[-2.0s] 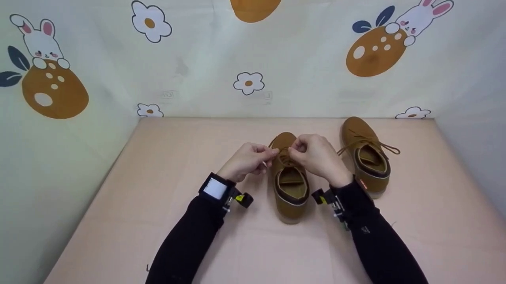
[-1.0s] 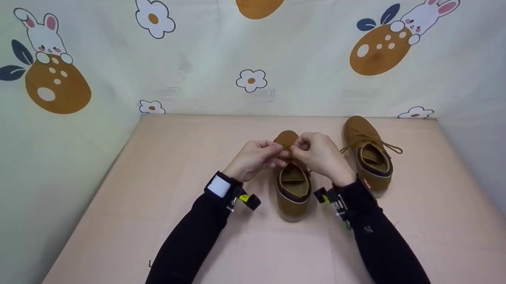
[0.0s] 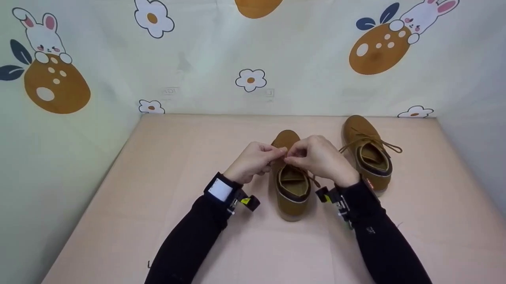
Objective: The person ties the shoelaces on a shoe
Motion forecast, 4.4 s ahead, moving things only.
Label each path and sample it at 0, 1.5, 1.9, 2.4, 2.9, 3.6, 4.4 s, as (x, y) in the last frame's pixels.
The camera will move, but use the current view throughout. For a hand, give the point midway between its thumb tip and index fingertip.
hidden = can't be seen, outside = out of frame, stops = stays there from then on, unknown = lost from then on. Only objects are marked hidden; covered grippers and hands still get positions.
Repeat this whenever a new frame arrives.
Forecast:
right hand: (284, 163) (292, 155) (286, 156) (296, 160) (294, 154) (288, 157) (297, 159)

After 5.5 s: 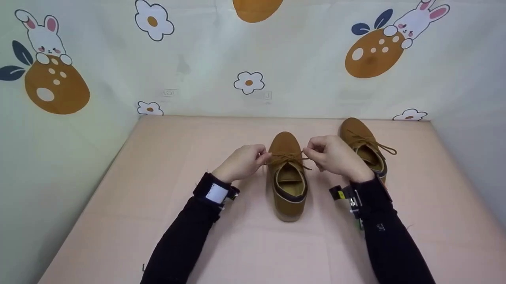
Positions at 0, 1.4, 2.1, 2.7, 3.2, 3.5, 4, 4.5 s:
left hand: (265, 161) (249, 162) (245, 159) (244, 162) stops
right hand: (305, 159) (315, 163) (317, 164) (304, 165) (317, 167) (320, 169) (303, 158) (303, 166)

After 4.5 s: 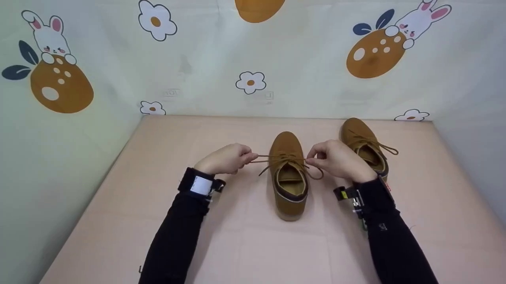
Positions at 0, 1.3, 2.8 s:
left hand: (248, 164) (252, 174) unknown

